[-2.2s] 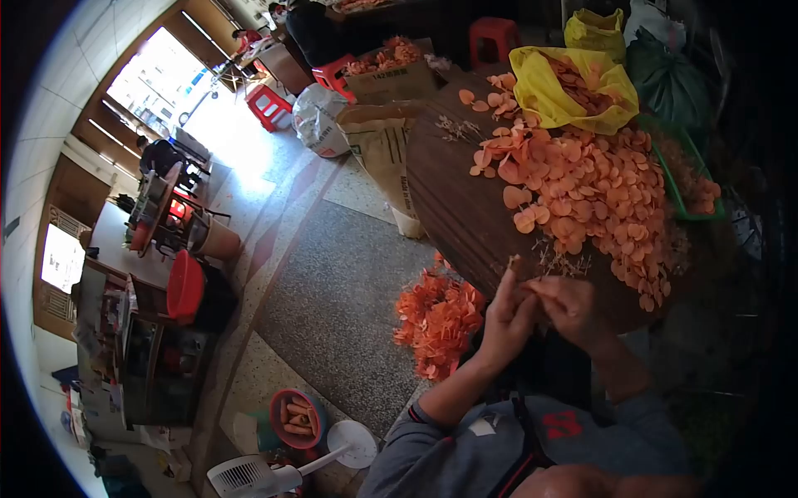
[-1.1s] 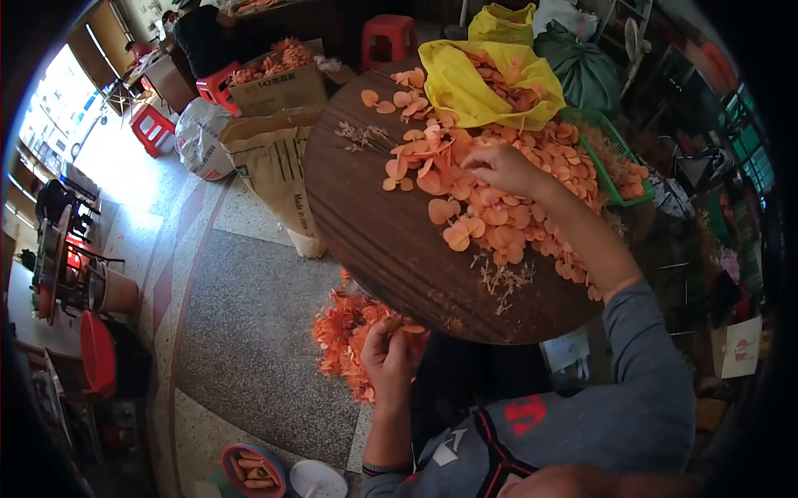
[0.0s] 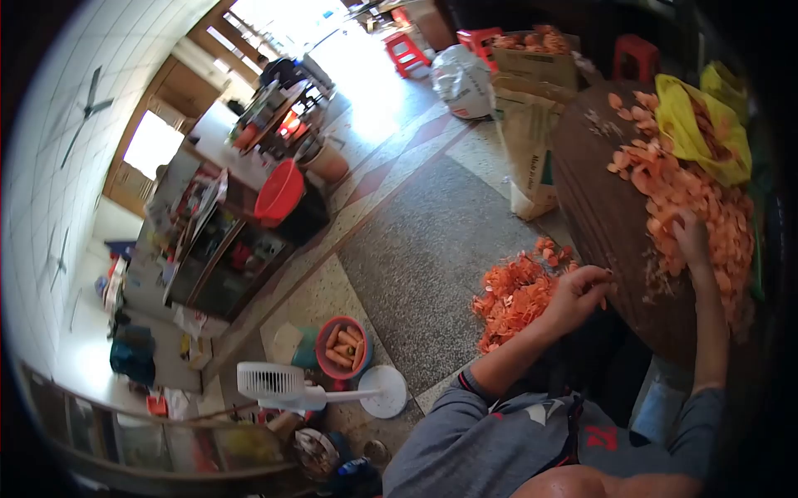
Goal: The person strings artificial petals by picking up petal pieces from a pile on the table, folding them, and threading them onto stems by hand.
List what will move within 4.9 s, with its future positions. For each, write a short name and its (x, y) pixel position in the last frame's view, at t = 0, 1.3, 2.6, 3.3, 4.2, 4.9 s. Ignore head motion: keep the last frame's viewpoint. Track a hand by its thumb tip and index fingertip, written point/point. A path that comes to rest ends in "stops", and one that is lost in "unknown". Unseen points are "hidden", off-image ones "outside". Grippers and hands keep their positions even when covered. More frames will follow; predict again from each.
thin wire stem with sprig tip: hidden (654, 250) (660, 258) (656, 271) (675, 271) (674, 267)
small orange petal pair: (602, 300) (660, 251) (657, 252) (655, 263) (667, 256) (669, 254)
medium orange petal pair: hidden (679, 246) (673, 254) (667, 269) (689, 265) (686, 268)
left hand: (607, 287)/(611, 281) (656, 261)/(657, 245) (656, 257)/(658, 258) (654, 267)/(659, 273) (672, 272)/(676, 278) (672, 269)/(676, 266)
right hand: (677, 221)/(674, 209) (678, 251)/(673, 250) (672, 266)/(671, 259) (662, 283)/(667, 270) (680, 273)/(689, 269) (679, 275)/(683, 271)

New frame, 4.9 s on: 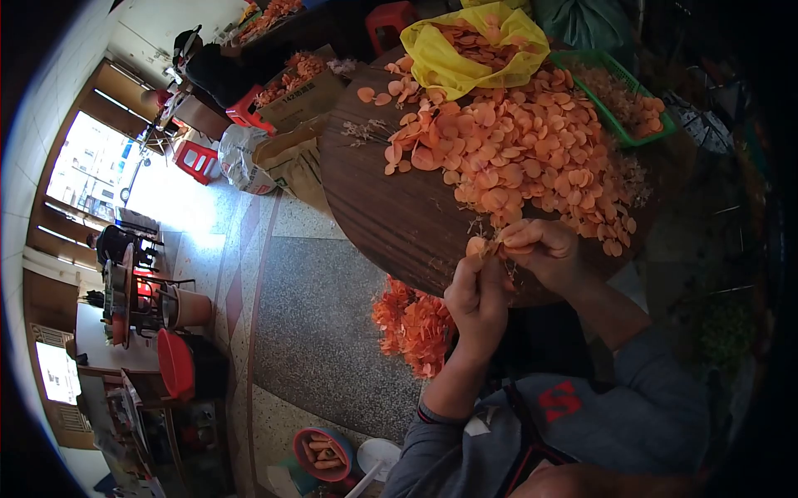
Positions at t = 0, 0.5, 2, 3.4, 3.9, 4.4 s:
thin wire stem with sprig tip: (495, 254) (488, 257) (469, 232) (481, 225) (489, 229) (500, 229)
medium orange petal pair: (512, 239) (504, 245) hidden (473, 227) (480, 233) (489, 235)
large orange petal pair: hidden hidden (495, 118) (502, 197) (506, 211) (510, 220)
left hand: (493, 261)/(497, 252) (490, 257)/(481, 245) (471, 230)/(470, 225) (476, 227)/(485, 221) (480, 237)/(488, 226) (488, 242)/(496, 228)
right hand: (509, 254)/(510, 246) (502, 257)/(502, 250) (493, 126)/(497, 119) (503, 207)/(490, 201) (512, 220)/(506, 209) (520, 227)/(515, 217)

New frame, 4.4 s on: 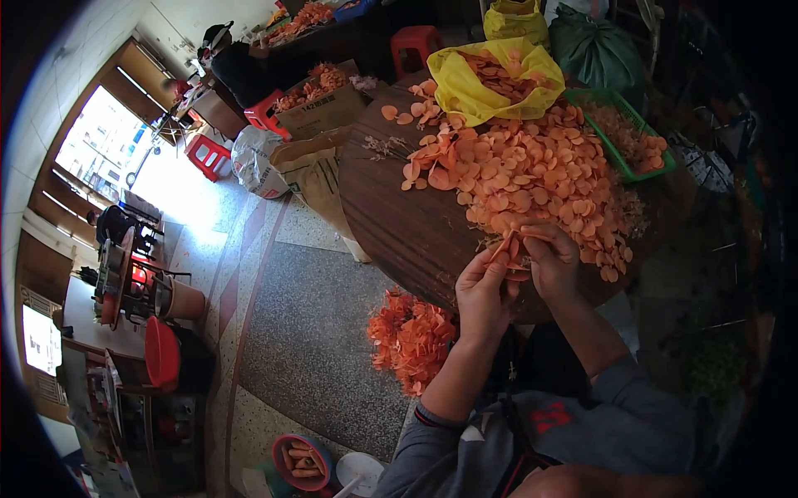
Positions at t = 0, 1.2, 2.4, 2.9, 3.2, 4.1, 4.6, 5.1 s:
thin wire stem with sprig tip: (511, 243) (516, 261) (543, 265) (551, 271) (559, 273) (543, 274) (491, 270) (474, 262)
medium orange petal pair: (501, 248) hidden (527, 270) (535, 273) (541, 273) hidden hidden hidden
large orange petal pair: (521, 235) (528, 265) (555, 278) (561, 282) (569, 281) (546, 281) (506, 280) (489, 273)
left hand: (500, 254)/(507, 242) (514, 260)/(516, 251) (527, 270)/(533, 264) (536, 279)/(540, 270) (542, 279)/(547, 270) (536, 277)/(521, 253) (493, 271)/(493, 261) (475, 265)/(474, 258)
right hand: (530, 242)/(526, 233) (535, 258)/(533, 252) (559, 272)/(560, 263) (572, 272)/(568, 269) (575, 276)/(577, 269) (558, 282)/(562, 275) (515, 185)/(510, 182) (495, 146)/(493, 144)

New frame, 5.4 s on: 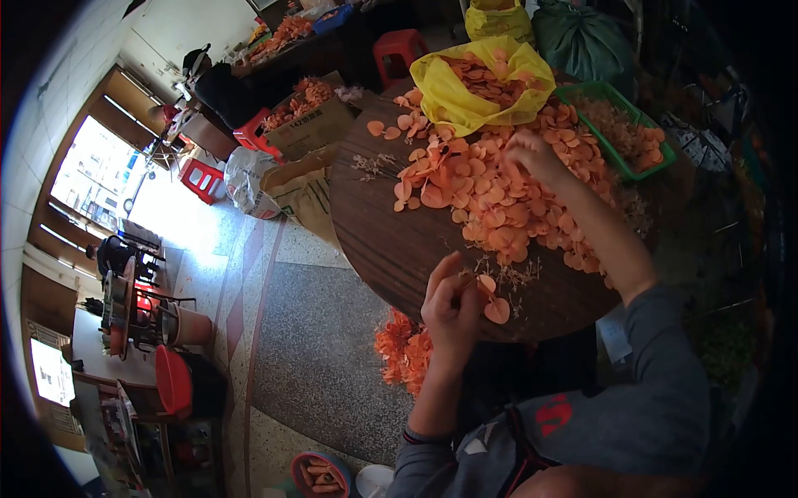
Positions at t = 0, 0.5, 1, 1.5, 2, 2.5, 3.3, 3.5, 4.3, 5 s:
thin wire stem with sprig tip: (474, 281) (498, 267) (502, 262) (500, 263) (506, 274) (521, 283) (521, 280) (519, 285) (534, 296) (543, 297)
large orange petal pair: (481, 289) (510, 284) (508, 285) (507, 284) (517, 291) (531, 300) (530, 294) (521, 285) (534, 280) (556, 231)
large orange petal pair: (514, 167) (527, 256) (513, 253) (512, 254) (517, 265) (533, 281) (533, 287) (522, 280) (536, 274) (559, 224)
left hand: (468, 279)/(468, 277) (494, 272)/(498, 265) (492, 271)/(496, 261) (487, 270)/(488, 262) (498, 277)/(497, 275) (516, 284)/(516, 277) (516, 277)/(517, 277) (515, 278)/(507, 265) (528, 308)/(532, 294) (529, 361)/(533, 353)
right hand: (507, 154)/(507, 159) (524, 249)/(515, 251) (517, 247)/(507, 242) (518, 255)/(512, 254) (530, 273)/(527, 263) (542, 283)/(542, 274) (536, 281)/(532, 277) (554, 250)/(549, 255) (538, 254)/(540, 272) (564, 207)/(559, 212)

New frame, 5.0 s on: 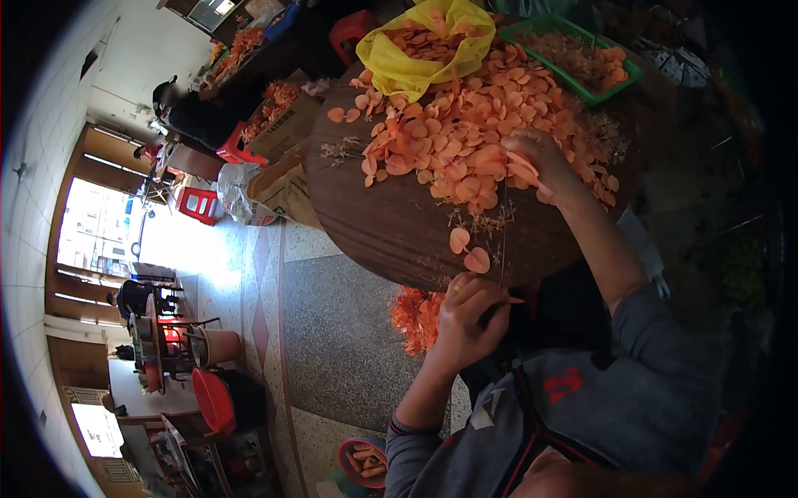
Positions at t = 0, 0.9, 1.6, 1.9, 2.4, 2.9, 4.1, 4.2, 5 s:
thin wire stem with sprig tip: (504, 237) (501, 305) (499, 290) (514, 262) (500, 298) (502, 310) (501, 313) (502, 316) (501, 307)
small orange petal pair: (511, 300) (499, 358) (495, 326) (515, 321) (494, 358) (498, 367) (493, 383) (494, 390) (504, 373)
medium orange petal pair: hidden (478, 216) (506, 253) (514, 299) (498, 336) (502, 351) (495, 363) (497, 369) (508, 354)
large orange petal pair: (507, 168) (496, 217) (508, 187) (519, 181) (504, 218) (504, 236) (499, 356) (500, 362) (506, 343)
large orange petal pair: (509, 161) (498, 211) (508, 183) (520, 178) (505, 215) (512, 230) (511, 254) (512, 255) (510, 323)
left hand: (502, 305)/(504, 297) (487, 222)/(484, 209) (500, 256)/(500, 251) (511, 301)/(511, 293) (489, 242)/(475, 224) (495, 238)/(498, 232) (497, 253)/(498, 243) (497, 252)/(497, 245) (495, 325)/(492, 326)
right hand: (509, 142)/(508, 149) (499, 195)/(490, 201) (517, 163)/(503, 167) (525, 158)/(514, 160) (509, 193)/(502, 197) (503, 205)/(498, 213) (500, 231)/(503, 248) (499, 234)/(503, 250) (492, 216)/(508, 230)

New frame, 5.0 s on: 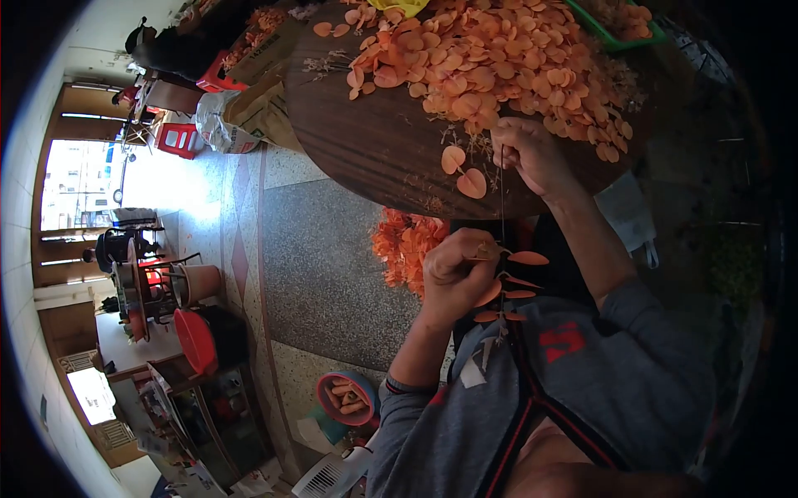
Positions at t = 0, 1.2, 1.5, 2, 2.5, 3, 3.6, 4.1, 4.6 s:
bunch of beige sprig stems: (325, 65) (325, 65) (324, 66) (331, 96) (336, 125) (340, 127) (336, 150) (341, 142) (347, 150)
small orange petal pair: hidden hidden (366, 92) (400, 115) (421, 128) stops
left hand: (493, 257)/(491, 258) (412, 254)/(395, 246) (404, 272)/(394, 267) (349, 128)/(330, 107) (393, 101)/(364, 76) (386, 115)/(365, 91) (413, 175)/(388, 147) (359, 163)/(343, 144) (441, 200)/(448, 185)
right hand: (498, 131)/(516, 149) (339, 59)/(334, 58) (345, 70)/(341, 68) (379, 104)/(368, 94) (423, 51)/(421, 40) (419, 80)/(417, 78) (399, 99)/(397, 95) (380, 97)/(381, 94) (475, 193)/(467, 185)

